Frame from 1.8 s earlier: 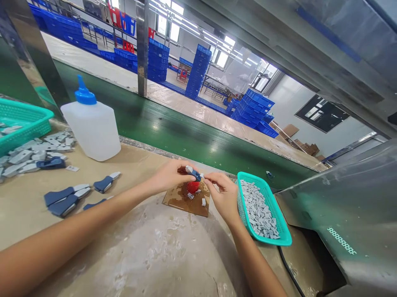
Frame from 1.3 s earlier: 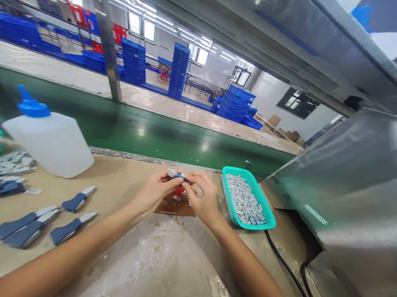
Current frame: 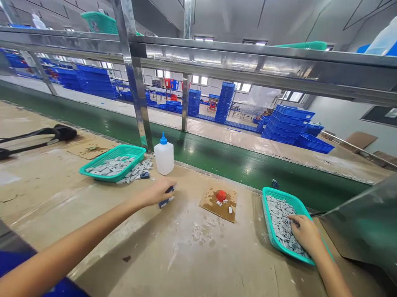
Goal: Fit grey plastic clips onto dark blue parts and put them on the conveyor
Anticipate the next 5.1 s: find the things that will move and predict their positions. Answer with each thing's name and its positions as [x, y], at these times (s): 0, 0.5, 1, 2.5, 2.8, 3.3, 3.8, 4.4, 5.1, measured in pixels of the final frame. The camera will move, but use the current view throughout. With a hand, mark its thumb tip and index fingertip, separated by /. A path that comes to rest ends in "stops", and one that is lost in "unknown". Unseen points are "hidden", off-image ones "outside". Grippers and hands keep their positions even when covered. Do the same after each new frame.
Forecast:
dark blue part with grey tip: hidden hidden hidden [149, 180] [156, 171] [224, 196] [208, 185] [211, 180] [212, 180]
small grey plastic clip: hidden hidden hidden hidden hidden [237, 200] [227, 194] [223, 192] [223, 191]
left hand: [173, 194]/[179, 189] [172, 199]/[174, 188] [214, 182]/[220, 173] [150, 178]/[151, 180] [170, 164]/[169, 167] [240, 201]/[237, 205] [213, 187]/[214, 179] [214, 181]/[215, 180] [216, 180]/[215, 180]
right hand: [292, 222]/[284, 219] [284, 219]/[281, 213] [294, 222]/[286, 214] [294, 219]/[289, 219] [286, 214]/[285, 216] [242, 208]/[235, 206] [232, 195]/[227, 195] [227, 193]/[222, 194] [227, 192]/[223, 194]

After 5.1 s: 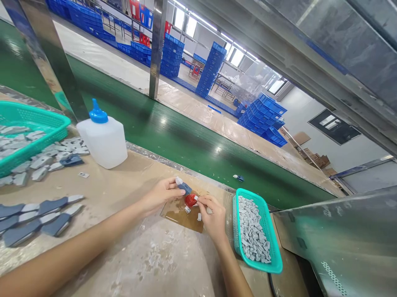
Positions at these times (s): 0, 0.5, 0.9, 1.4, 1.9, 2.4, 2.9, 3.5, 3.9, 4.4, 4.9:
dark blue part with grey tip: [184, 186] [184, 183] [188, 190] [174, 191] [104, 201] stops
dark blue part with grey tip: [238, 177] [238, 177] [238, 177] [238, 177] [238, 177] [224, 167] [230, 195] [178, 203] [173, 196] [168, 197] [171, 199]
small grey plastic clip: hidden hidden hidden hidden hidden [253, 218] [219, 205] [190, 213] [195, 200] stops
left hand: [189, 191]/[187, 186] [189, 187]/[186, 185] [192, 193]/[189, 190] [181, 194]/[179, 186] unknown
right hand: [201, 201]/[195, 202] [203, 200]/[195, 202] [199, 197]/[195, 196] [210, 211]/[209, 196] [251, 223]/[244, 220] [256, 218]/[258, 218] [218, 207]/[218, 210] [192, 216]/[188, 216] [200, 206]/[193, 206] [200, 202]/[193, 202] [201, 201]/[194, 202]

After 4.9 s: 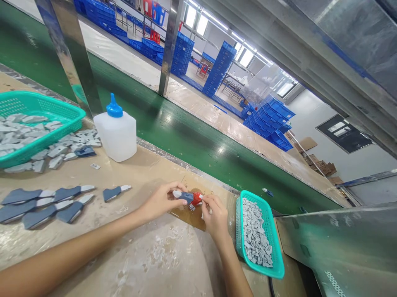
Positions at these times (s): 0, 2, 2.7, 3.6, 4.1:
dark blue part with grey tip: [185, 196] hidden hidden [131, 195] [131, 195]
dark blue part with grey tip: [268, 192] [268, 192] [240, 182] [217, 198] [190, 203]
small grey plastic clip: hidden hidden hidden [250, 219] [201, 210]
left hand: [188, 201]/[188, 195] [178, 185]/[181, 172] [227, 178]/[229, 179] [206, 193]/[207, 186] [206, 215]/[201, 203]
right hand: [207, 201]/[200, 200] [251, 221]/[245, 213] [257, 218]/[252, 212] [251, 220]/[251, 223] [205, 219]/[197, 217]

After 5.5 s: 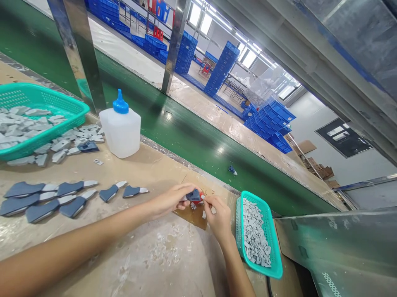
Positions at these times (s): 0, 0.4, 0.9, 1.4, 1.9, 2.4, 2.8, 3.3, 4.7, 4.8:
dark blue part with grey tip: [192, 196] [196, 195] [197, 199] [197, 202] [191, 195] [126, 192] stops
dark blue part with grey tip: [233, 171] [233, 171] [233, 171] [233, 171] [233, 171] [233, 171] [229, 174] [222, 178] [195, 183] [194, 183]
small grey plastic clip: hidden hidden hidden hidden hidden hidden hidden [257, 209] [203, 196] [202, 196]
left hand: [199, 191]/[201, 194] [198, 199]/[203, 191] [200, 205]/[198, 207] [201, 208]/[197, 211] [195, 203]/[191, 199] [178, 171]/[182, 159] [193, 152]/[197, 150] [194, 163]/[196, 161] [195, 182]/[196, 181] [195, 183]/[197, 180]
right hand: [208, 200]/[203, 201] [207, 200]/[201, 200] [211, 203]/[207, 200] [204, 210]/[200, 206] [223, 215]/[224, 203] [250, 218]/[246, 212] [257, 215]/[252, 211] [255, 210]/[258, 207] [207, 201]/[202, 200] [206, 200]/[201, 202]

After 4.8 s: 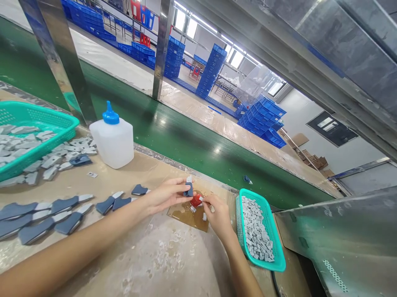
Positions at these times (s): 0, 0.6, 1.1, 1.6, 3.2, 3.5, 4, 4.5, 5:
dark blue part with grey tip: [189, 187] [186, 189] [191, 194] [192, 197] hidden hidden hidden [137, 192] [137, 192]
dark blue part with grey tip: [247, 179] [247, 179] [247, 179] [247, 179] [247, 179] [232, 182] [202, 187] [198, 205] [179, 188]
small grey plastic clip: hidden hidden hidden hidden hidden hidden [241, 208] [204, 212] [201, 198]
left hand: [192, 187]/[194, 183] [192, 188]/[194, 183] [197, 201]/[197, 193] [199, 204]/[199, 196] [165, 179]/[168, 166] [193, 159]/[201, 154] [202, 172]/[201, 178] [208, 215]/[204, 216] [188, 179]/[186, 184]
right hand: [205, 202]/[200, 204] [206, 202]/[198, 203] [207, 201]/[203, 199] [203, 204]/[196, 202] [251, 216]/[244, 210] [251, 213]/[249, 214] [241, 209]/[242, 212] [206, 216]/[205, 217] [204, 202]/[199, 206]

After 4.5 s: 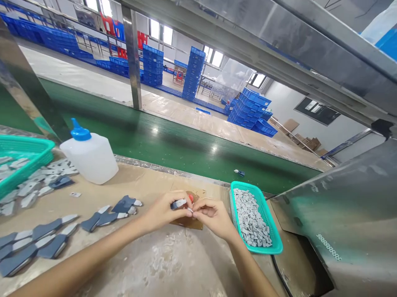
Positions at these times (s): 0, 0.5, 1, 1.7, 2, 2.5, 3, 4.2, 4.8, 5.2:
dark blue part with grey tip: [179, 204] [153, 191] [159, 196] [169, 189] [168, 193] [173, 195] [175, 197] hidden hidden [133, 179]
dark blue part with grey tip: [239, 172] [239, 172] [239, 172] [239, 172] [239, 172] [239, 172] [239, 172] [239, 172] [178, 161] [186, 191]
small grey plastic clip: [190, 210] [191, 198] [190, 197] [190, 200] [190, 199] [188, 195] hidden hidden hidden hidden
small grey plastic clip: hidden hidden hidden hidden hidden hidden hidden hidden [249, 195] [195, 198]
left hand: [194, 212]/[191, 214] [172, 181]/[171, 186] [175, 181]/[177, 184] [180, 195]/[181, 186] [180, 189]/[178, 187] [184, 202]/[181, 191] [186, 204]/[184, 193] unknown
right hand: [192, 214]/[192, 214] [194, 201]/[190, 206] [195, 202]/[191, 207] [195, 202]/[190, 208] [195, 202]/[190, 207] [192, 201]/[189, 197] [186, 208]/[183, 202] [246, 208]/[241, 204] [249, 195]/[245, 192] [198, 199]/[193, 200]

